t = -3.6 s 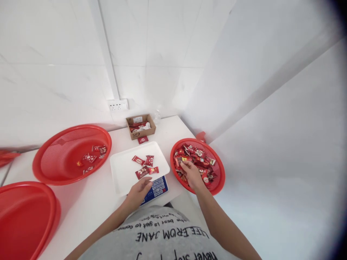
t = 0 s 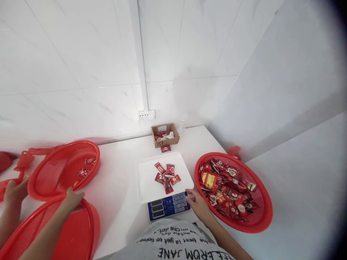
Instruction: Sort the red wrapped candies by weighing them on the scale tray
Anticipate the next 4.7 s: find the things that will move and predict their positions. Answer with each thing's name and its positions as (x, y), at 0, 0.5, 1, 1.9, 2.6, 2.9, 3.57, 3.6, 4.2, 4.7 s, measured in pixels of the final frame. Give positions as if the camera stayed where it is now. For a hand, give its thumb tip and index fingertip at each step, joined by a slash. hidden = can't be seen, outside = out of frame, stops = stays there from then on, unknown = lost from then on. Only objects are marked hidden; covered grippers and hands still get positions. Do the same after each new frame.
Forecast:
red plastic mesh basket: (65, 170) (45, 203) stops
red plastic mesh basket: (57, 233) (91, 182) (113, 150) (113, 156) (102, 156) (100, 161) (112, 154) stops
dark red oblong candy: (160, 178) (160, 178) (160, 178) (160, 178) (160, 178) (160, 178) (160, 178) (160, 178) (165, 182) (137, 157)
small dark red candy: (168, 187) (168, 187) (168, 187) (168, 187) (168, 187) (168, 187) (168, 187) (168, 187) (166, 184) (138, 157)
right hand: (187, 196)/(185, 190) (183, 199)/(180, 194) (184, 203)/(179, 198) (185, 210)/(180, 203) (181, 209)/(177, 202) (178, 204)/(173, 200) (178, 196)/(174, 187) (178, 196)/(173, 185) (172, 195)/(168, 187) (175, 197)/(170, 187)

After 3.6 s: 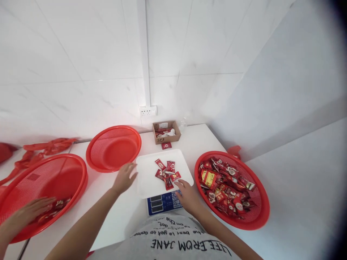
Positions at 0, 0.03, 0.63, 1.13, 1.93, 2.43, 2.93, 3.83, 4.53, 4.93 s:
slim red and white candy: (160, 165) (160, 165) (160, 165) (160, 165) (163, 161) (160, 169) (156, 179) (148, 176) hidden hidden
dark red square candy: (171, 166) (171, 166) (171, 166) (171, 166) (171, 166) (171, 166) (179, 167) (149, 174) hidden hidden
dark red oblong candy: (160, 175) (160, 175) (165, 178) (138, 153) (112, 156) stops
small bright red candy: (176, 176) (176, 176) (176, 176) (176, 176) (176, 176) (165, 177) (154, 178) (149, 185) hidden hidden
small dark red candy: (169, 183) (169, 183) (167, 180) (139, 153) (123, 160) stops
red and white candy: (170, 173) (170, 173) (170, 173) (170, 173) (170, 173) (163, 179) (156, 186) (149, 180) hidden hidden
left hand: (137, 173)/(138, 166) (142, 175)/(143, 168) (165, 184)/(169, 177) (137, 154)/(139, 153) (164, 166)/(167, 155) (171, 172)/(172, 169) (161, 174)/(159, 174) (148, 168)/(151, 171) (140, 168)/(145, 164) (154, 179)/(155, 175)
right hand: (178, 192)/(174, 183) (178, 192)/(174, 182) (172, 191)/(168, 183) (175, 193)/(170, 183) (175, 192)/(170, 183) (175, 192)/(171, 183) (179, 175)/(175, 167) (181, 192)/(179, 184) (210, 199)/(216, 186) (232, 191)/(236, 187)

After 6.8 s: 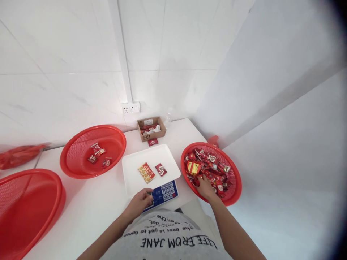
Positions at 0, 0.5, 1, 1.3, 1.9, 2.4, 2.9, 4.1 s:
red candy with white dots: (197, 181) (197, 178) (158, 179) (143, 175) stops
red packet with gold circles: hidden hidden hidden hidden hidden (172, 186) (157, 186) (157, 168)
red candy with gold patch: hidden hidden hidden hidden (211, 180) (173, 174) (169, 178) (172, 187)
left hand: (154, 197)/(154, 193) (154, 202)/(154, 196) (157, 203)/(157, 197) (153, 204)/(153, 199) (152, 187)/(155, 178) (157, 189)/(157, 184) (157, 184)/(155, 179) (160, 173)/(161, 163)
right hand: (197, 186)/(196, 178) (202, 182)/(200, 184) (169, 180)/(167, 179) (195, 178)/(194, 174) (209, 178)/(209, 176) (175, 172)/(173, 171) (172, 177)/(171, 176) (170, 186)/(171, 185)

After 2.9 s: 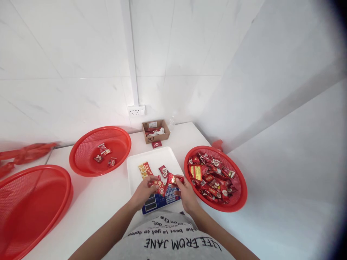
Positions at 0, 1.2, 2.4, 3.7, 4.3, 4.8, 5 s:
red plastic mesh basket: (30, 209) (30, 209) (30, 209) (30, 209) outside outside outside
red plastic mesh basket: (100, 151) (100, 151) (100, 151) (99, 153) (90, 169) (33, 222) (33, 222)
red packet with gold circles: (160, 187) (161, 170) hidden (160, 171) stops
red candy with gold patch: (173, 179) (176, 189) (167, 175) (158, 181) stops
left hand: (160, 185)/(159, 180) (164, 174)/(165, 165) (171, 180)/(171, 169) (114, 168)/(117, 163) (70, 181)/(52, 186) (50, 180)/(38, 168) (46, 184)/(36, 172)
right hand: (175, 178)/(174, 178) (173, 188)/(174, 186) (190, 190)/(191, 181) stops

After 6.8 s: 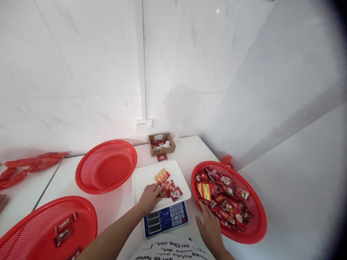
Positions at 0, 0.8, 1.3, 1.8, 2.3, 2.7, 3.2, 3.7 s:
yellow and red snack packet: (162, 176) (162, 176) (162, 176) (164, 174) (159, 180) (114, 160) (104, 170) (104, 170)
dark red packet with white logo: (176, 194) (176, 194) (176, 194) (176, 194) (176, 194) (176, 194) (178, 189) (145, 178)
red candy with white dots: (158, 192) (127, 187) (106, 183) stops
red packet with gold circles: (168, 187) (168, 187) (167, 185) (165, 184) (159, 184) (116, 164) (116, 157) (116, 157)
red candy with gold patch: (162, 194) (134, 180) (117, 172) stops
left hand: (161, 198)/(163, 188) (125, 167)/(120, 162) (179, 194)/(175, 181) (167, 186)/(167, 178) (155, 181)/(159, 171) (119, 159)/(116, 154) (174, 193)/(180, 190) (146, 179)/(147, 179)

